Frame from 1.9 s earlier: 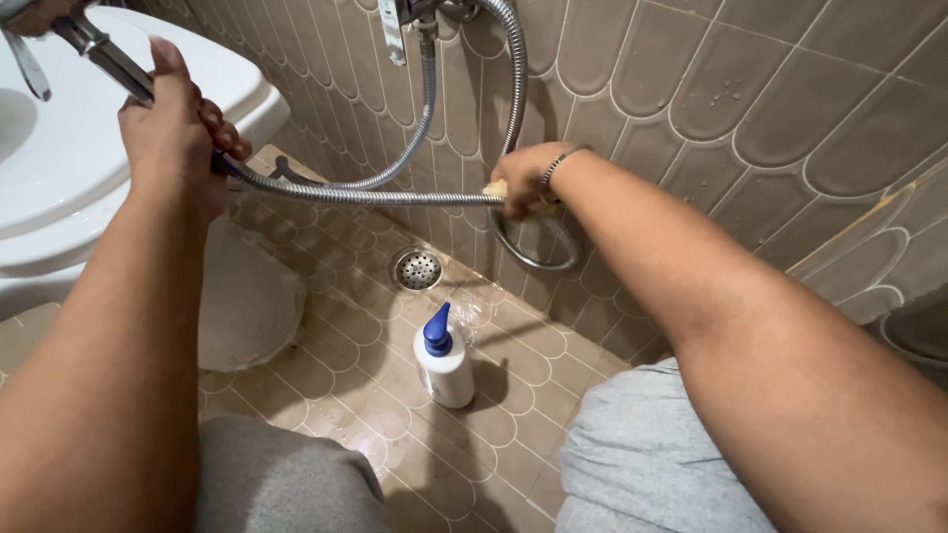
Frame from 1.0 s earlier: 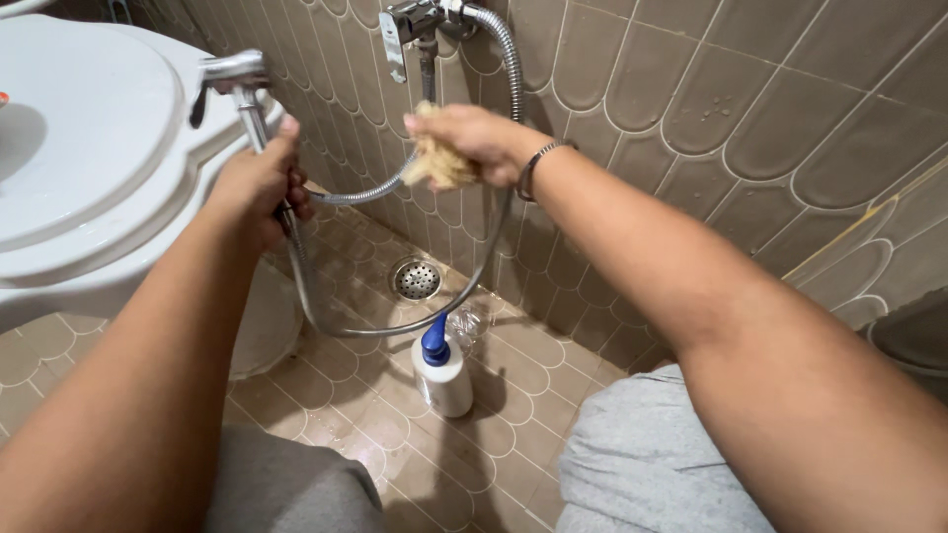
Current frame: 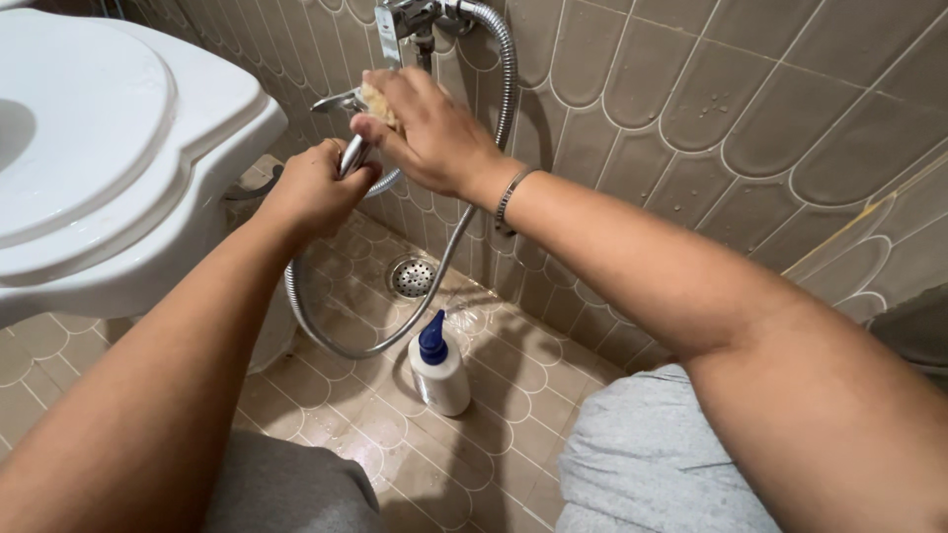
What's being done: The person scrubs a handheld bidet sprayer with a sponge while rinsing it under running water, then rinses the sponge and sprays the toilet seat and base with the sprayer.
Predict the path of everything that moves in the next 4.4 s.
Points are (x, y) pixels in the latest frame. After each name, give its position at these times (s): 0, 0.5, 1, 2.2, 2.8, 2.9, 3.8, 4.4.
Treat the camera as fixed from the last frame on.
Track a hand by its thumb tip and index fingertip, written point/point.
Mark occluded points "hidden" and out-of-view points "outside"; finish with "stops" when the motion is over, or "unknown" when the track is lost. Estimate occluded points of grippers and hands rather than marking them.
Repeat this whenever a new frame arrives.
chrome bidet sprayer with hose: (355, 148) (366, 152) (375, 151) (376, 141) (374, 138) (373, 136) (388, 122) (389, 109)
tan sponge: (379, 102) (381, 101) hidden (439, 153) (426, 125) (422, 121) (411, 121) (406, 148)
left hand: (377, 172)/(355, 180) (384, 176)/(360, 175) (389, 177)/(364, 179) (392, 167)/(366, 174) (386, 173)/(361, 179) (383, 187)/(356, 193) (402, 196)/(387, 187) (414, 188)/(410, 173)
right hand: (370, 122)/(379, 81) (378, 110)/(389, 94) (391, 88)/(405, 104) (403, 95)/(400, 126) (387, 93)/(394, 104) (389, 87)/(395, 94) (365, 92)/(375, 120) (381, 89)/(379, 115)

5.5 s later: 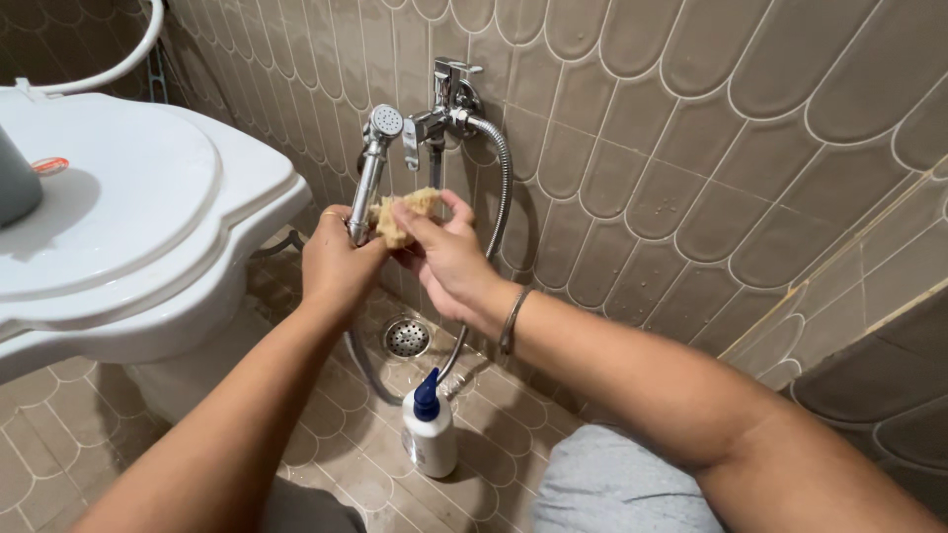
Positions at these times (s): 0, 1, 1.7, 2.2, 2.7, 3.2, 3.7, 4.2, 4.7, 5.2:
chrome bidet sprayer with hose: (369, 178) (423, 181) (427, 192) (429, 188) (425, 192) (416, 172) (409, 170) (452, 189) (402, 173) (412, 200)
tan sponge: (404, 215) (429, 199) (441, 198) (444, 191) (442, 196) (423, 196) (415, 202) (452, 220) (433, 216) (477, 170)
left hand: (385, 236)/(357, 220) (413, 246)/(393, 233) (434, 265)/(433, 247) (433, 261)/(424, 248) (434, 265)/(425, 251) (430, 251)/(419, 246) (429, 239)/(418, 232) (428, 234)/(417, 223) (390, 191)/(394, 209) (394, 205)/(399, 258)
right hand: (408, 209)/(435, 190) (408, 182)/(404, 183) (443, 163)/(424, 157) (447, 154)/(429, 158) (442, 162)/(424, 161) (420, 182)/(402, 170) (407, 200)/(394, 185) (432, 207)/(429, 212) (426, 207)/(417, 192) (455, 192)/(504, 138)

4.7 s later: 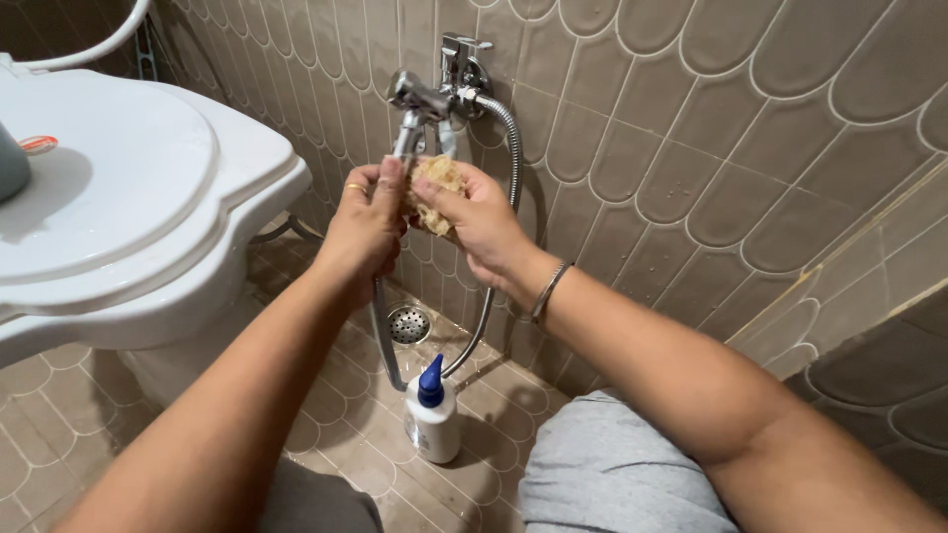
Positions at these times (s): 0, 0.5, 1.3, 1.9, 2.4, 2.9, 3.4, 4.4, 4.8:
chrome bidet sprayer with hose: (404, 148) (414, 175) (399, 166) (424, 180) (383, 154) (388, 156) (364, 142) (313, 170) (317, 175)
tan sponge: (436, 192) (481, 145) (474, 161) (452, 175) (437, 189) (464, 156) (446, 187) (443, 176) (392, 213)
left hand: (393, 166)/(396, 185) (396, 180)/(401, 236) (379, 167)/(394, 229) (408, 179)/(415, 241) (363, 155)/(386, 218) (361, 152)/(383, 220) (355, 156)/(386, 180) (309, 143)/(310, 139) (314, 146)/(316, 143)
right hand: (429, 182)/(419, 168) (458, 168)/(508, 113) (490, 152)/(477, 144) (445, 184)/(456, 156) (439, 190)/(441, 167) (465, 150)/(467, 125) (443, 173)/(448, 167) (427, 194)/(463, 141) (411, 211)/(408, 178)

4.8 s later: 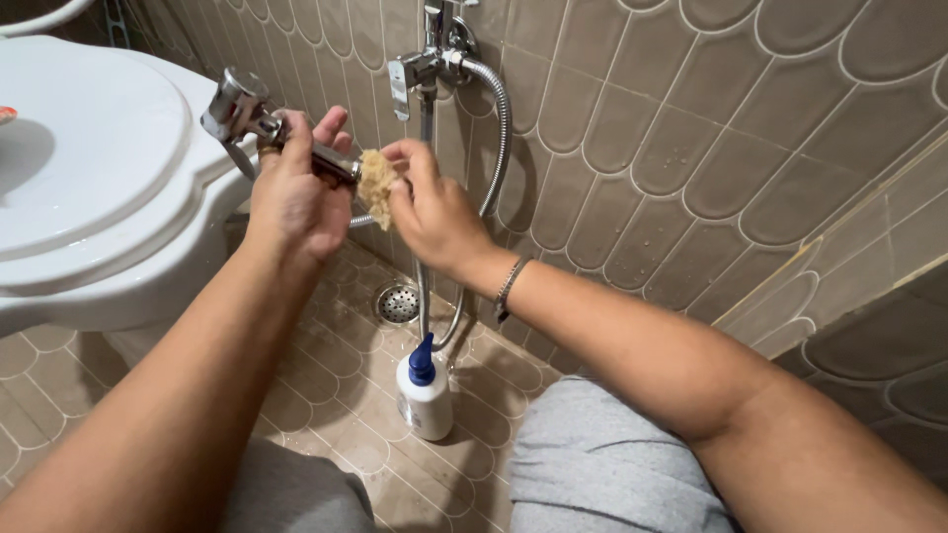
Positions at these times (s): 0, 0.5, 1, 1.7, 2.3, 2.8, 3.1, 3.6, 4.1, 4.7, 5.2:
chrome bidet sprayer with hose: (296, 145) (311, 149) (301, 143) (261, 147) (199, 147) (171, 144) (157, 144) (214, 142) (305, 148) (283, 154) (357, 191)
tan sponge: (376, 185) (387, 193) (384, 203) (389, 204) (419, 211) (445, 212) (447, 226) (436, 231) (386, 204) (440, 246) (402, 140)
left hand: (291, 113)/(294, 110) (302, 111)/(325, 127) (288, 103)/(306, 132) (219, 95)/(253, 125) (145, 100)/(185, 128) (118, 96)/(153, 124) (87, 101)/(141, 126) (164, 103)/(200, 130) (294, 99)/(304, 125) (263, 101)/(276, 129) (370, 159)/(360, 163)
right hand: (396, 183)/(392, 147) (385, 223)/(389, 157) (377, 225)/(368, 200) (387, 229)/(377, 195) (426, 235)/(415, 196) (456, 231)/(446, 202) (456, 243)/(441, 215) (433, 246)/(424, 216) (371, 231)/(366, 195) (444, 278)/(445, 260) (391, 163)/(413, 89)

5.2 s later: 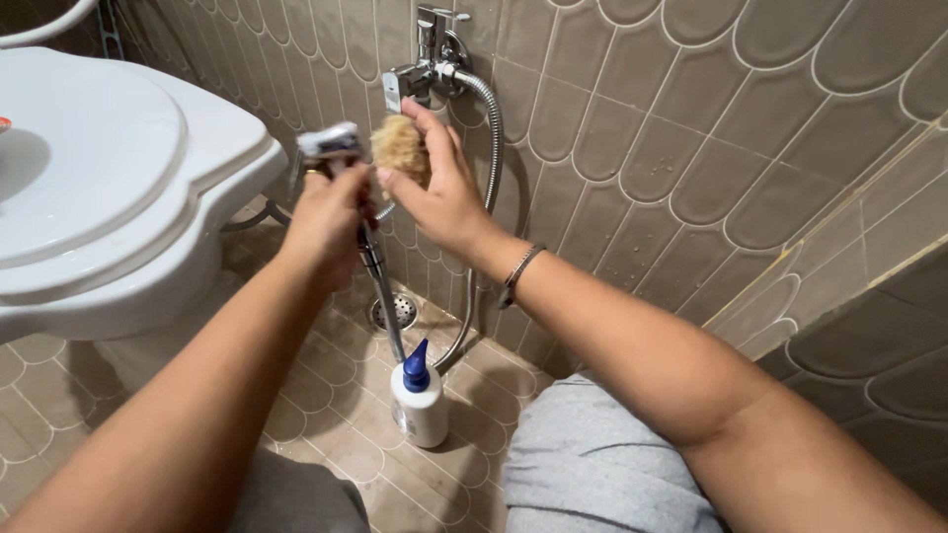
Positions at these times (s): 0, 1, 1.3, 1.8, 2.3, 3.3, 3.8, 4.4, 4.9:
chrome bidet sprayer with hose: (351, 200) (362, 213) (365, 219) (358, 210) (335, 217) (348, 219) (362, 206) (347, 231) (336, 233)
tan sponge: (397, 150) (392, 181) (395, 180) (411, 206) (429, 275) (450, 368) stops
left hand: (363, 169)/(354, 172) (388, 194)/(384, 211) (392, 198)/(387, 217) (383, 192)/(378, 205) (362, 192)/(358, 206) (369, 209)/(371, 217) (300, 155)/(369, 193) (316, 166)/(367, 213) (300, 172)/(354, 210)
right hand: (385, 172)/(407, 100) (398, 188)/(383, 160) (403, 179)/(395, 154) (421, 196)/(420, 184) (442, 281)/(430, 257) (362, 144)/(374, 187) (368, 118)/(363, 149) (370, 156)/(357, 176) (388, 180)/(379, 176)

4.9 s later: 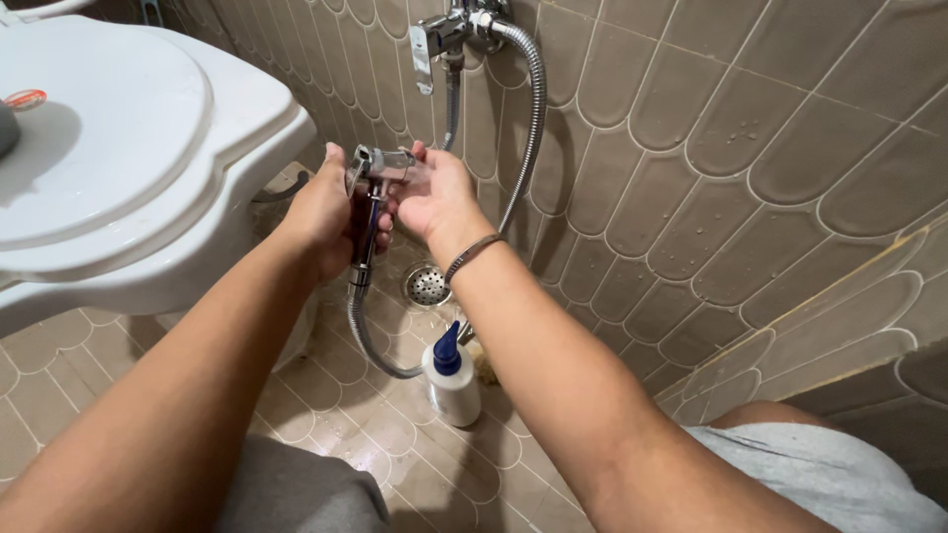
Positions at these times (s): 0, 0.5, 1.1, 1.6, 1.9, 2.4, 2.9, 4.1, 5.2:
chrome bidet sprayer with hose: (370, 212) (385, 226) (382, 209) (384, 216) (397, 221) (396, 209) (397, 227) (395, 218) (391, 211)
left hand: (332, 143)/(390, 186) (345, 155)/(398, 189) (349, 128)/(399, 170) (361, 132)/(409, 192) (359, 140)/(414, 193) (335, 136)/(408, 169) (363, 129)/(407, 202) (342, 130)/(410, 180) (342, 123)/(399, 181)
right hand: (427, 153)/(418, 149) (391, 109)/(380, 122) (426, 158)/(412, 164) (434, 157)/(418, 161) (453, 109)/(444, 110) (388, 106)/(378, 95) (438, 163)/(426, 162) (378, 121)/(371, 116) (388, 151)/(394, 175)

